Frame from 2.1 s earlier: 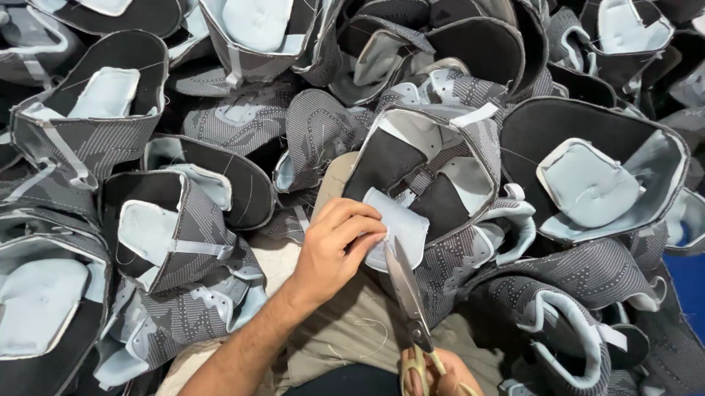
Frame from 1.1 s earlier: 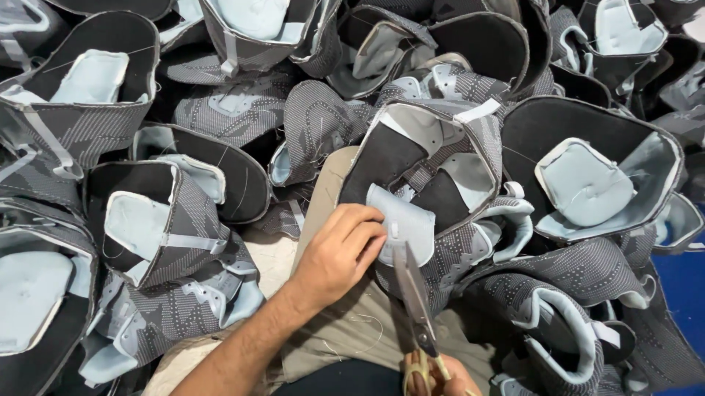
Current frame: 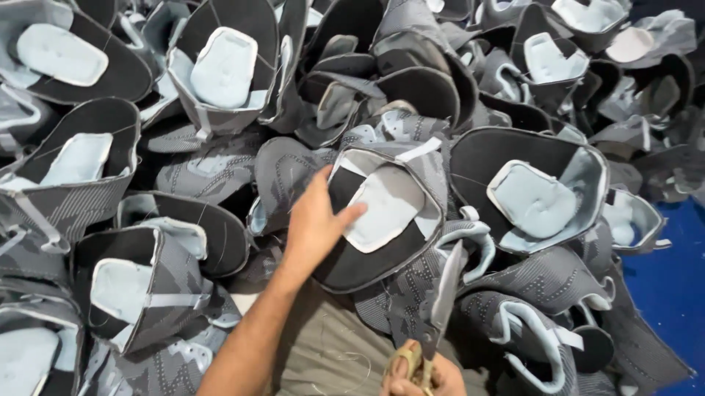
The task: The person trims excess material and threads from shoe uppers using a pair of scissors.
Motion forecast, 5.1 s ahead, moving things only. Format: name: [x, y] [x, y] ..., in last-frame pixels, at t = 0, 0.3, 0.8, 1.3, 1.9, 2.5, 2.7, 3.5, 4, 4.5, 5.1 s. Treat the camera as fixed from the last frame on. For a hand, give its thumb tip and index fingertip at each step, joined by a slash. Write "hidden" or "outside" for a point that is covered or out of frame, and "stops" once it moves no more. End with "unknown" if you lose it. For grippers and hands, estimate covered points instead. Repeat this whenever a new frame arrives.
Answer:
scissors with yellowish handles: [430, 335] [445, 299] [447, 318] [420, 267] [402, 292] [331, 301] [308, 283] [309, 303] [300, 301] [314, 309] [414, 299]
gray knit shoe upper with pale blue lining: [380, 215] [393, 216] [386, 215] [375, 237] [389, 168] [389, 168] [389, 168] [389, 168] [389, 168] [389, 168] hidden
gray knit shoe upper with pale blue lining: [286, 181] [286, 181] [286, 181] [286, 181] [286, 181] [224, 241] [219, 247] [232, 261] [188, 268] [141, 254] [396, 178]
left hand: [360, 205]/[331, 168] [316, 236]/[314, 220] [396, 293]/[399, 257] [350, 239]/[344, 210] [273, 180]/[217, 154] [179, 250]/[202, 222] [193, 265]/[206, 241] [243, 329]/[259, 294] [135, 281]/[154, 255] [121, 346]/[117, 330] [384, 234]/[389, 205]
right hand: [394, 381]/[403, 375] [412, 323]/[451, 306] [424, 352]/[423, 342] [425, 305]/[406, 319] [389, 329]/[384, 342] [354, 338]/[331, 353] [326, 304]/[315, 329] [297, 300]/[306, 324] [313, 318]/[302, 340] [328, 353]/[320, 360] [429, 343]/[396, 339]

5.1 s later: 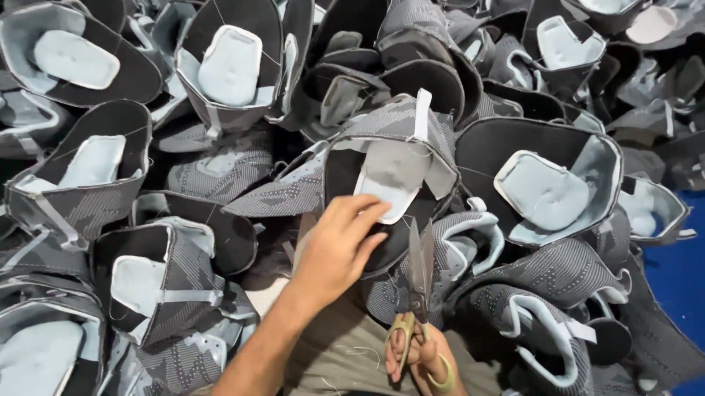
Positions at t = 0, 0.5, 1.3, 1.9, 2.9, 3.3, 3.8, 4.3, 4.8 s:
scissors with yellowish handles: [418, 303] [396, 296] [414, 299] [417, 257] [404, 262] [400, 256] [402, 249] [405, 291] [400, 291]
left hand: [382, 238]/[386, 208] [366, 201]/[362, 202] [326, 197]/[314, 173] [378, 187]/[375, 177] [368, 184]/[363, 184] [369, 185]/[364, 186] [362, 184]/[358, 184] [359, 212]/[345, 188] [353, 233]/[337, 209]
right hand: [433, 347]/[401, 343] [427, 325]/[389, 343] [441, 342]/[408, 352] [437, 278]/[410, 301] [431, 290]/[405, 312] [412, 280]/[403, 304] [415, 272]/[403, 296] [415, 326]/[404, 340] [395, 322]/[394, 341]

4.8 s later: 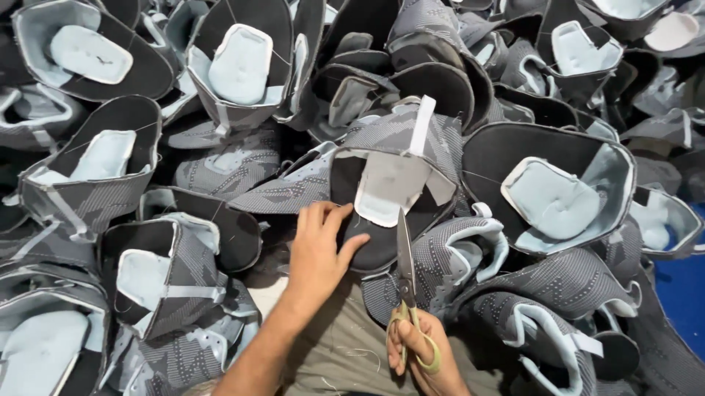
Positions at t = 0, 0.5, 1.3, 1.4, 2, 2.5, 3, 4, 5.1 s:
scissors with yellowish handles: [407, 290] [404, 296] [409, 319] [421, 322] [405, 330] [410, 337] [407, 330] [411, 319] [411, 315]
gray knit shoe upper with pale blue lining: [397, 181] [388, 183] [396, 183] [390, 185] [382, 183] [382, 182] [383, 183] [376, 183] [389, 184]
left hand: [361, 231]/[346, 206] [286, 210]/[270, 192] [383, 192]/[370, 166] [371, 204]/[373, 183] [362, 276]/[358, 241] [369, 256]/[364, 248] [368, 257]/[361, 249] [322, 232]/[318, 214] [365, 257]/[375, 243]
right hand: [401, 322]/[399, 339] [398, 327]/[394, 343] [396, 356]/[399, 354] [408, 360]/[406, 357] [412, 377]/[403, 378] [440, 379]/[413, 388] [433, 373]/[419, 386] [435, 363]/[414, 374] [425, 348]/[412, 370]

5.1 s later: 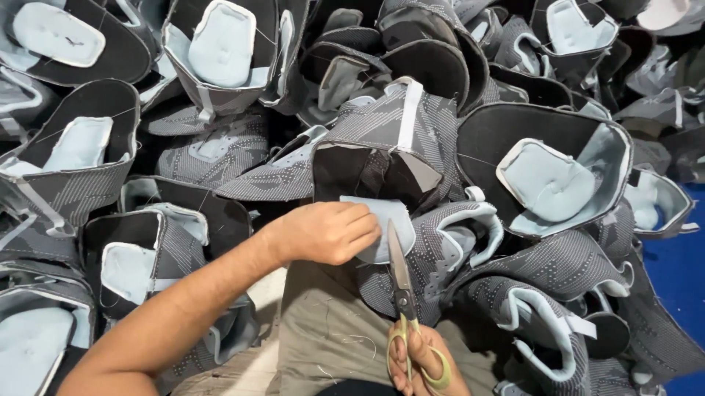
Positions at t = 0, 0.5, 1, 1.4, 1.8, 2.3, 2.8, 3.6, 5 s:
scissors with yellowish handles: [403, 300] [403, 318] [400, 317] [399, 317] [399, 317] [401, 311] [405, 307] [409, 310] [396, 304]
left hand: [358, 242]/[368, 228] [346, 242]/[360, 227] [350, 238]/[364, 224] [364, 235]/[362, 223] [354, 229]/[355, 219] [362, 232]/[358, 224] [355, 242]/[368, 223] [368, 228]/[371, 213] [361, 219]/[355, 212]
right hand: [417, 333]/[403, 354] [429, 358]/[404, 370] [417, 357]/[406, 371] [410, 355]/[402, 369] [410, 355]/[401, 367] [408, 351]/[402, 364] [411, 345]/[405, 359] [410, 348]/[405, 361] [428, 338]/[396, 355]

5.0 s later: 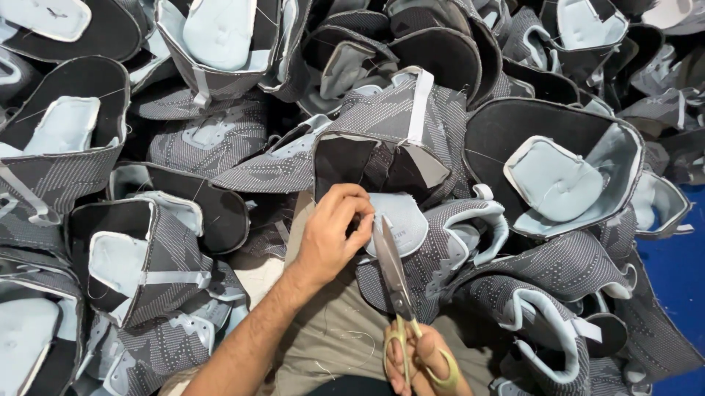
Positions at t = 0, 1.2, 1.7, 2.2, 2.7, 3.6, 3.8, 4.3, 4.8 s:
scissors with yellowish handles: [401, 305] [431, 308] [438, 307] [448, 310] [436, 319] [413, 262] [418, 261] [412, 261] [426, 297]
gray knit shoe upper with pale blue lining: [388, 158] [389, 164] [396, 167] [396, 167] [391, 181] [382, 183] [385, 185] [380, 183] [403, 180]
left hand: [370, 219]/[365, 211] [362, 219]/[358, 209] [346, 275]/[333, 271] [350, 231]/[339, 207] [376, 255]/[384, 251] [349, 193]/[311, 148] [351, 194]/[314, 148] [347, 198]/[311, 154] [388, 261]/[415, 237]
right hand: [435, 341]/[400, 357] [434, 349]/[413, 357] [438, 349]/[421, 356] [445, 348]/[428, 358] [423, 362]/[414, 362] [441, 304]/[402, 313] [441, 295]/[407, 311] [427, 308]/[400, 310] [419, 344]/[408, 343]

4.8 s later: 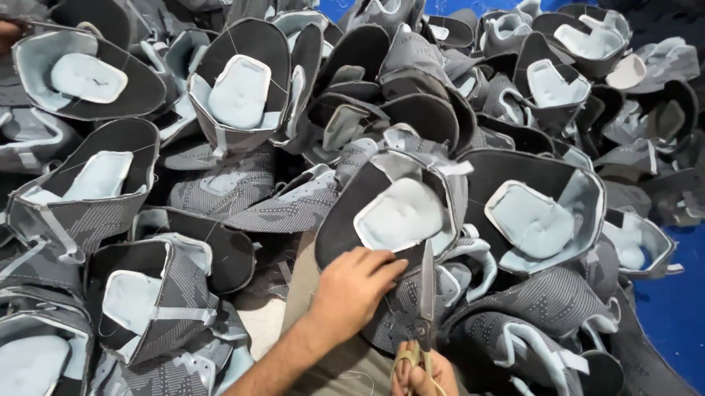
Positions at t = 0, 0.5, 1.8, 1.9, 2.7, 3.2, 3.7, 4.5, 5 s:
scissors with yellowish handles: [423, 328] [414, 331] [436, 321] [441, 325] [398, 309] [371, 300] [326, 268] [439, 171] [418, 331]
gray knit shoe upper with pale blue lining: [402, 143] [402, 143] [402, 143] [402, 143] [402, 143] [402, 143] [402, 143] [453, 84] [486, 151]
gray knit shoe upper with pale blue lining: [391, 215] [387, 230] [372, 250] [351, 238] [400, 181] [326, 94] [210, 158] [209, 176] [384, 217]
left hand: [381, 288]/[404, 263] [363, 242]/[333, 193] [341, 232]/[318, 211] [309, 214]/[291, 189] [395, 194]/[359, 176] [286, 168]/[268, 153] [218, 212]/[170, 185] [212, 231]/[181, 211] [338, 215]/[326, 190]
right hand: [417, 374]/[409, 377] [409, 372]/[403, 377] [445, 371]/[421, 373] [440, 371]/[422, 371] unknown

